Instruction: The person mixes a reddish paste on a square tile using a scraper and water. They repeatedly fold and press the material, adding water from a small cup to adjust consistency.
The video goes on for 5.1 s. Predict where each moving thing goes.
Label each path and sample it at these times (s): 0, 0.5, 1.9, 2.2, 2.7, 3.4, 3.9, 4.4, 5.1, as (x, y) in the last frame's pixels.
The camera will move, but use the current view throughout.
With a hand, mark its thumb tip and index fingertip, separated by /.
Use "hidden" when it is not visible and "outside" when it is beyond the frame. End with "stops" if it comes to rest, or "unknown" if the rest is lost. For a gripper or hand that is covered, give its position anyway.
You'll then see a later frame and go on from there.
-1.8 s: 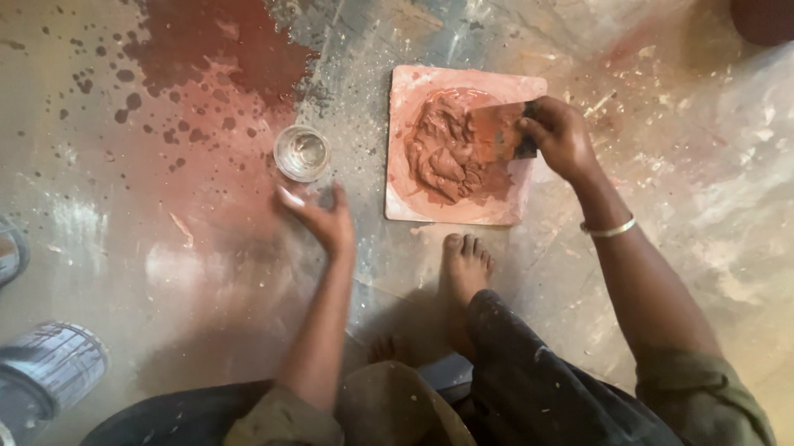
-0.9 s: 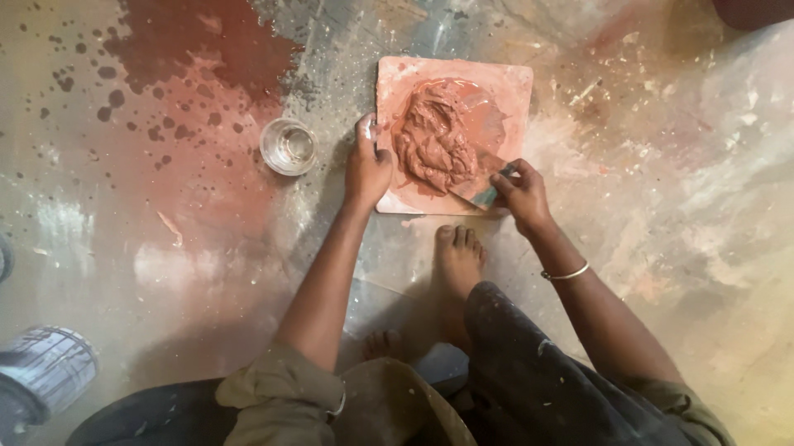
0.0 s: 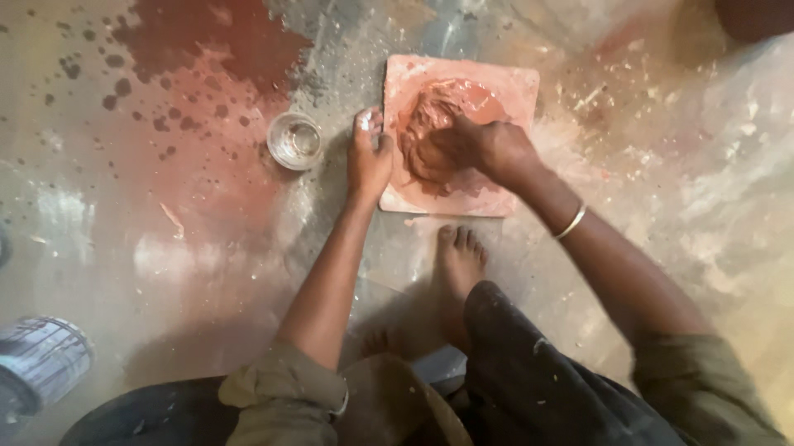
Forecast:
flat metal scraper: (457, 144) (474, 133) (443, 151) (456, 128) (447, 70) (464, 86) (461, 88) (440, 84) (434, 180)
left hand: (386, 134)/(378, 111) (372, 132)/(362, 119) (378, 138)/(375, 128) (370, 131)/(367, 119) (361, 150)/(358, 138) (375, 150)/(373, 140) (387, 135)/(379, 117) (385, 144)/(375, 126) (374, 147)/(370, 131)
right hand: (472, 135)/(466, 114) (476, 148)/(481, 134) (451, 182)/(445, 163) (459, 139)/(466, 135) (471, 55)/(471, 45) (469, 66)/(477, 66) (472, 76)/(474, 65) (437, 70)/(434, 57) (457, 191)/(448, 174)

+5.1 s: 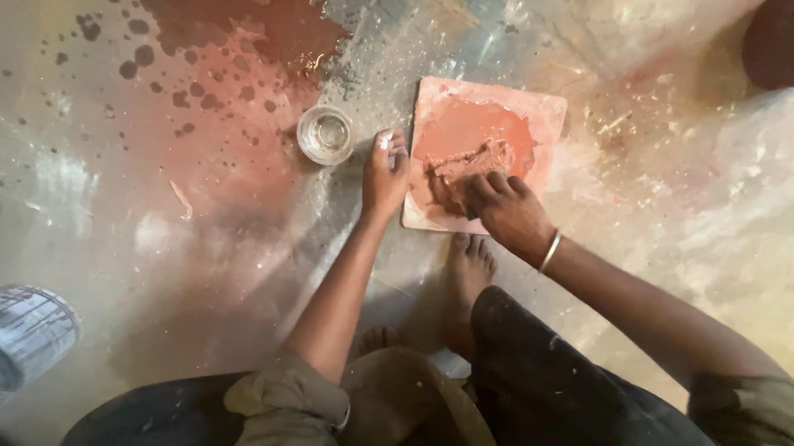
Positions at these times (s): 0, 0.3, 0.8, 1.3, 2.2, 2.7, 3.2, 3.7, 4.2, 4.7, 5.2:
flat metal scraper: (462, 195) (473, 167) (449, 103) (444, 183) (572, 118) (511, 163) (477, 183) (553, 188) (493, 165) (449, 189) (527, 225)
square tile with reddish paste: (481, 156) (483, 164) (483, 164) (483, 164) (483, 164) (483, 164) (483, 163) (484, 167) (457, 159) (460, 155) (488, 160)
left hand: (402, 154)/(400, 137) (406, 148)/(402, 132) (392, 174)/(388, 157) (389, 170)/(387, 155) (411, 164)/(408, 148) (406, 162)/(405, 148) (413, 151)/(413, 138) (417, 165)/(417, 153) (403, 159)/(394, 143) (390, 156)/(384, 143) (427, 168)/(417, 139)
right hand: (484, 209)/(476, 191) (481, 162)/(495, 159) (444, 91)/(449, 81) (456, 186)/(452, 187) (576, 104)/(585, 89) (527, 162)/(517, 157) (496, 199)/(495, 188) (563, 180)/(560, 175) (500, 184)/(499, 164) (471, 183)/(471, 175) (550, 228)/(545, 227)

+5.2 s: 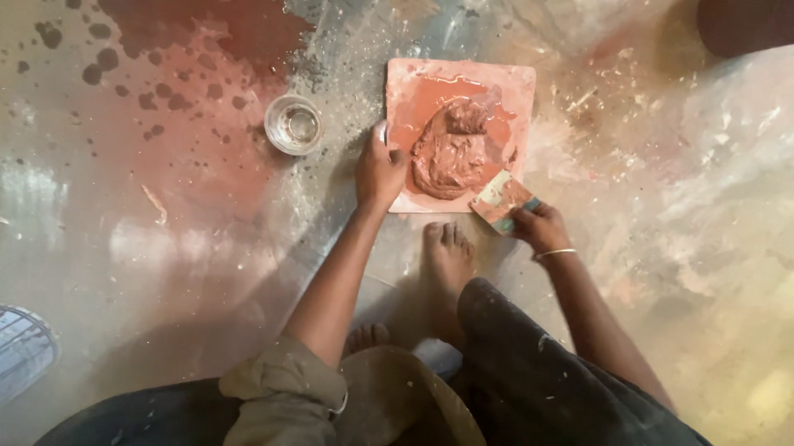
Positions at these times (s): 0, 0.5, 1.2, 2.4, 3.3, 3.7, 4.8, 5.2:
flat metal scraper: (504, 202) (471, 208) (469, 133) (441, 77) (477, 44) (427, 70) (418, 68) (396, 124)
square tile with reddish paste: (458, 138) (458, 138) (468, 123) stops
left hand: (398, 149)/(385, 122) (397, 123)/(401, 81) (396, 124)/(395, 77) (398, 119)/(385, 66) (391, 134)/(383, 87) (376, 140)/(366, 96) (373, 152)/(365, 112) (359, 155)/(353, 118)
right hand: (526, 202)/(522, 202) (484, 211)/(486, 210) (467, 152)/(468, 120) (455, 78)/(458, 77) (485, 22)/(498, 23) (430, 55)/(428, 48) (420, 53)/(430, 41) (392, 117)/(377, 118)

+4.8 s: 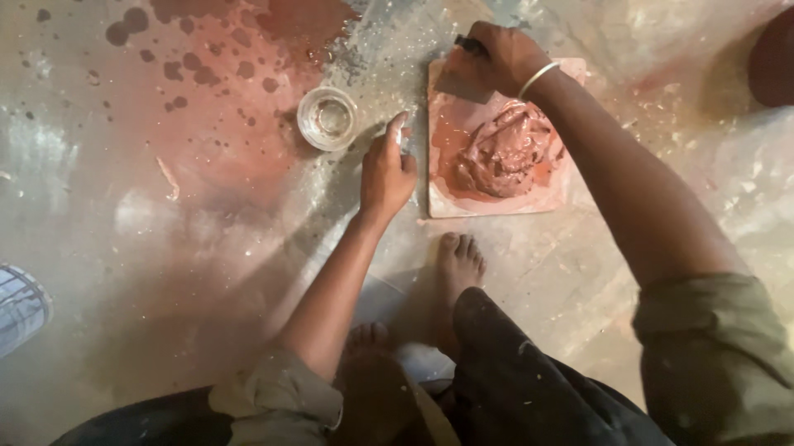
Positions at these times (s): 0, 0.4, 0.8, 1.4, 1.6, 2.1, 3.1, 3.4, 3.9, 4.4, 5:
flat metal scraper: (463, 74) (430, 129) (456, 172) (517, 175) (557, 210) (484, 190) (527, 152) (557, 198) (555, 157) (499, 151) (579, 79)
left hand: (404, 156)/(403, 114) (389, 157)/(389, 119) (422, 150)/(426, 113) (447, 136)/(458, 103) (453, 139)/(462, 99) (462, 132)/(464, 87) (475, 133)/(460, 88) (469, 127)/(462, 81) stops
right hand: (468, 60)/(480, 49) (427, 121)/(412, 120) (479, 179)/(472, 170) (550, 186)/(533, 170) (572, 212)/(561, 206) (507, 215)/(508, 212) (544, 165)/(550, 159) (565, 193)/(560, 190) (552, 161)/(556, 149) (522, 152)/(520, 143) (599, 74)/(606, 57)

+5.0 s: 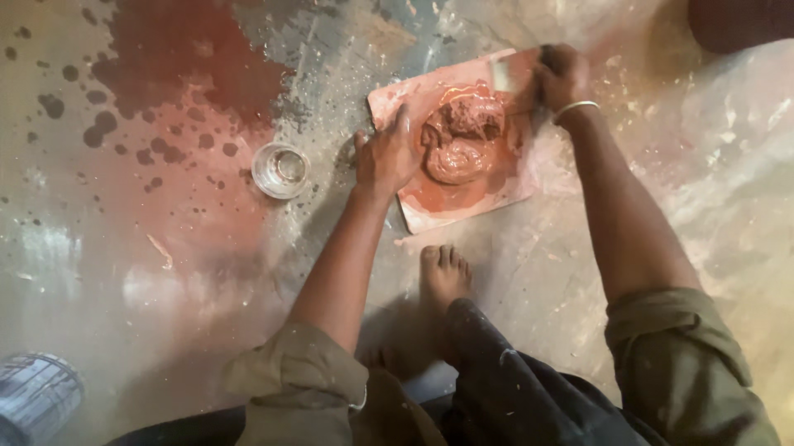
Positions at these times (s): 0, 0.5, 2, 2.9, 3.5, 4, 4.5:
flat metal scraper: (519, 74) (466, 142) (465, 138) (485, 215) (487, 138) (457, 134) (470, 57)
left hand: (418, 146)/(401, 104) (417, 148)/(400, 100) (406, 146)/(398, 101) (391, 137)/(389, 102) (391, 138)/(379, 97) stops
right hand: (535, 66)/(538, 48) (481, 149)/(460, 131) (492, 165)/(479, 152) (495, 209)/(492, 207) (495, 159)/(495, 149) (466, 138)/(463, 127) (477, 38)/(478, 26)

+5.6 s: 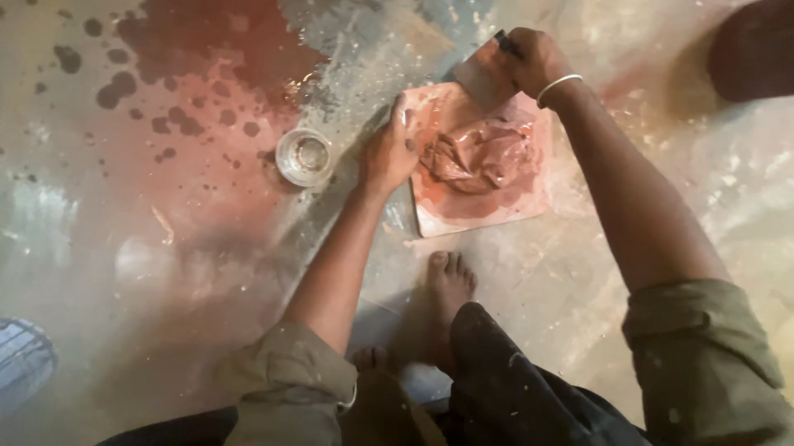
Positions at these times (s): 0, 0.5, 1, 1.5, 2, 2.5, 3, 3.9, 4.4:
flat metal scraper: (489, 72) (414, 156) (478, 167) (479, 68) (405, 190) (491, 173) (567, 189) (494, 159) (544, 157)
left hand: (407, 141)/(398, 93) (384, 141)/(378, 100) (418, 146)/(423, 106) (390, 154)/(389, 111) (378, 141)/(377, 101) (435, 156)/(440, 120) (441, 153)/(438, 113) (433, 155)/(432, 117) (431, 154)/(428, 115)
right hand: (499, 49)/(510, 57) (429, 152)/(425, 151) (507, 182)/(508, 178) (477, 53)/(492, 59) (425, 204)/(425, 203) (501, 198)/(490, 182) (575, 196)/(564, 193) (494, 180)/(492, 160) (555, 156)/(555, 150)

